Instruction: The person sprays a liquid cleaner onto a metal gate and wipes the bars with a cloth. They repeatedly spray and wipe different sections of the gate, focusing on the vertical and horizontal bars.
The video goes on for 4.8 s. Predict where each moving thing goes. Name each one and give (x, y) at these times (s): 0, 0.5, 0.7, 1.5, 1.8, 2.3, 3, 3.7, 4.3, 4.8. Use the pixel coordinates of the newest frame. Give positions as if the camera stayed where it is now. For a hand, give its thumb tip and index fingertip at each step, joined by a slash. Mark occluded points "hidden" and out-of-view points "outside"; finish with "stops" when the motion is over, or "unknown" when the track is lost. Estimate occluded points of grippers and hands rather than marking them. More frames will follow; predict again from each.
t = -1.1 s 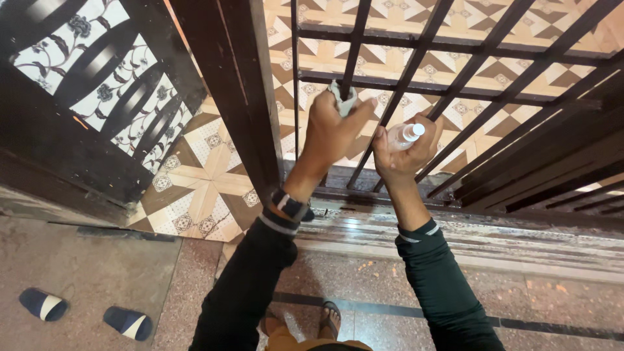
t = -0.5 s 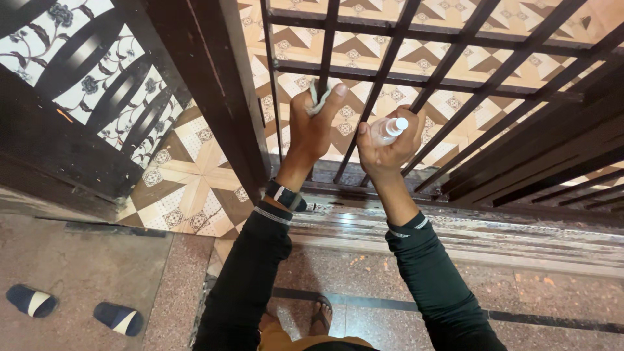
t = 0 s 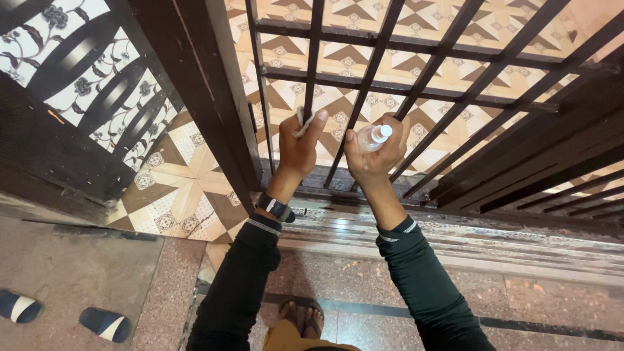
small grey-white cloth: (303, 124) (299, 153) (301, 160) (297, 171) (300, 176) (304, 176) (364, 116) (344, 122) (328, 157) (323, 176)
clear spray bottle with white nozzle: (371, 138) (371, 141) (374, 142) (368, 145) (372, 145) (379, 155) (404, 191) (402, 153) (393, 149) (390, 162)
left hand: (323, 112)/(315, 136) (317, 142)/(309, 162) (317, 149)/(309, 168) (311, 159)/(306, 179) (310, 171)/(307, 172) (300, 173)/(304, 165) (358, 112)/(354, 110) (365, 116)/(353, 130) (345, 152)/(336, 161) (336, 170)/(329, 179)
right hand: (346, 129)/(377, 120) (349, 133)/(373, 123) (349, 134)/(374, 127) (344, 140)/(369, 131) (352, 140)/(372, 129) (362, 149)/(375, 136) (394, 179)/(404, 166) (384, 145)/(398, 139) (376, 140)/(393, 136) (378, 148)/(393, 140)

